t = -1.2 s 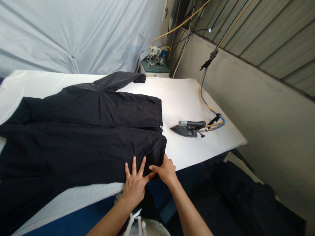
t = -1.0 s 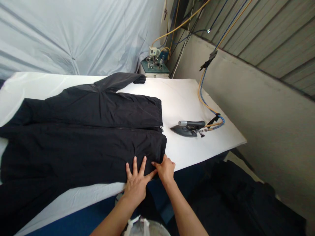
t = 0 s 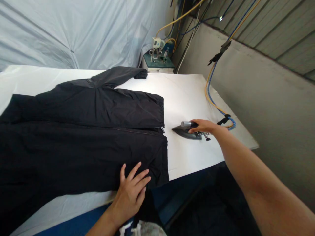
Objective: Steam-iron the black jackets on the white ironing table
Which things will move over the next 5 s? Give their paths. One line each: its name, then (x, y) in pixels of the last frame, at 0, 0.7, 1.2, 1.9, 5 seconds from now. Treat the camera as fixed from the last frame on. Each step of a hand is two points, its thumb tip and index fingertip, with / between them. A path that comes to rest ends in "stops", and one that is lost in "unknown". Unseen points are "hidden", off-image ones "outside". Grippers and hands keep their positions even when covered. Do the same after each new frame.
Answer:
black jacket: (89, 136) (89, 136) (89, 136) (89, 136) (77, 132)
grey steam iron: (190, 130) (195, 184) (164, 186) (159, 185) (181, 121)
left hand: (141, 185)/(152, 176) (153, 151)/(157, 133) (151, 147)/(152, 133) (118, 188)/(131, 179) unknown
right hand: (189, 131)/(189, 124) (188, 197)/(195, 191) (154, 191)/(165, 189) (152, 192)/(163, 187) (94, 119)/(100, 120)

